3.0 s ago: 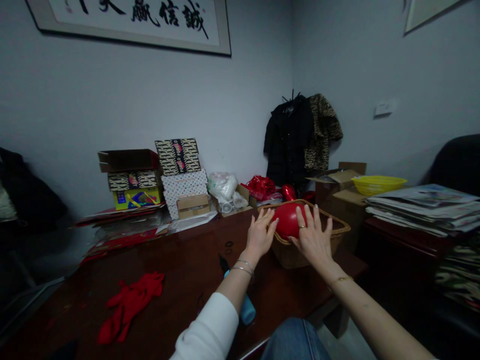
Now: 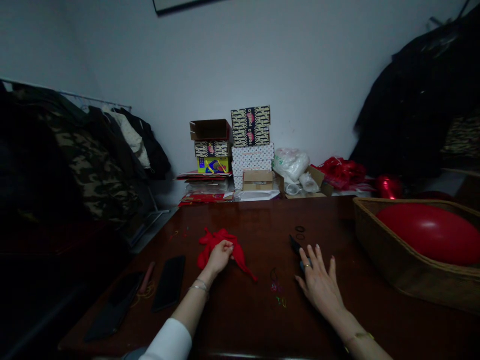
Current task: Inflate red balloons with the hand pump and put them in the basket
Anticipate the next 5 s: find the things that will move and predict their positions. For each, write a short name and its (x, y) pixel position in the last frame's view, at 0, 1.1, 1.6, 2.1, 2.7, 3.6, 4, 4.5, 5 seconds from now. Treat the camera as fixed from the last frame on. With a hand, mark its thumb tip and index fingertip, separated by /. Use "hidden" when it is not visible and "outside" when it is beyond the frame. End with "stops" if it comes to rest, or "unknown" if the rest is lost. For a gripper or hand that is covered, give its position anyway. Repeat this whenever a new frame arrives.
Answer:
blue hand pump: (308, 277) (310, 276) (313, 277) (293, 285) (291, 286) (286, 290) stops
small red balloon: (239, 256) (241, 253) (241, 251) (237, 247) (239, 250) (240, 250) (245, 248) (244, 246) (242, 254)
left hand: (235, 246)/(233, 247) (245, 254)/(242, 257) (241, 249)/(239, 247) (236, 246)/(236, 243) (248, 247)/(246, 244) (247, 243)/(253, 245) (243, 241)/(252, 244) (247, 241)/(254, 249) (250, 241)/(254, 251)
right hand: (302, 273)/(303, 251) (307, 277)/(309, 254) (317, 283)/(314, 263) (297, 291)/(283, 263) (296, 293)/(283, 265) (290, 298)/(280, 267) stops

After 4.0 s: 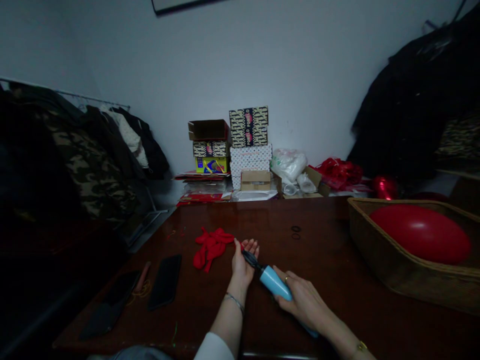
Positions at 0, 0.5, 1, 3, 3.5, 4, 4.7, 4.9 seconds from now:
blue hand pump: (281, 291) (281, 292) (279, 292) (288, 308) (276, 303) (287, 314) (276, 307) (278, 311)
small red balloon: (240, 247) (239, 244) (236, 252) (224, 237) (228, 242) (229, 247) (228, 240) (223, 240)
left hand: (238, 240)/(247, 243) (242, 240)/(248, 248) (245, 240)/(248, 249) (238, 241)/(242, 251) (242, 246)/(245, 256) (238, 243)/(244, 250) (240, 244)/(243, 255) (236, 241)/(239, 252)
right hand: (281, 295)/(273, 265) (279, 296)/(272, 268) (280, 298)/(274, 267) (297, 322)/(291, 288) (285, 314)/(280, 283) (296, 330)/(292, 296) (285, 318)/(281, 286) (289, 328)/(284, 293)

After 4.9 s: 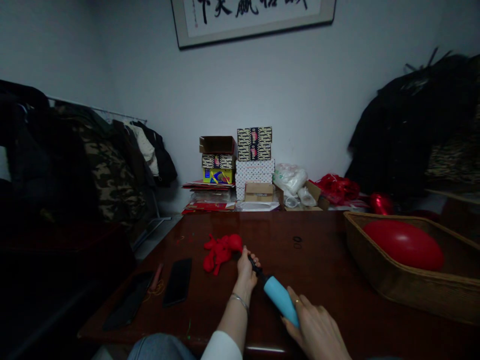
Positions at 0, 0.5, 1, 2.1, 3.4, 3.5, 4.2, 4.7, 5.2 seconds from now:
blue hand pump: (284, 303) (300, 310) (285, 294) (295, 303) (302, 309) (301, 309) (281, 292) (297, 303) (293, 295)
small red balloon: (235, 243) (232, 236) (235, 239) (232, 234) (233, 234) (231, 236) (237, 239) (232, 233) (240, 235)
left hand: (246, 244)/(249, 254) (241, 239)/(245, 247) (248, 243)/(251, 252) (244, 238)/(247, 246) (245, 239)/(247, 247) (246, 240)/(247, 248) (250, 244)/(253, 253) (247, 237)/(249, 244) (254, 241)/(257, 249)
right hand: (294, 316)/(289, 289) (311, 332)/(305, 303) (295, 305)/(290, 279) (307, 319)/(301, 290) (315, 331)/(307, 301) (313, 328)/(305, 299) (290, 303)/(287, 278) (310, 322)/(304, 295) (305, 307)/(300, 285)

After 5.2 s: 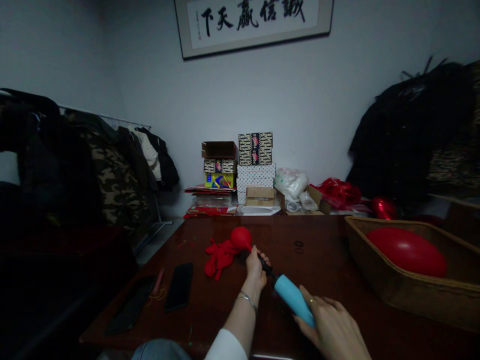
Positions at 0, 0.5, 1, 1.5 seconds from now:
blue hand pump: (294, 300) (287, 297) (304, 313) (292, 298)
right hand: (306, 313)/(301, 289) (297, 310)/(295, 285) (317, 335)/(312, 306) (303, 310)/(299, 286)

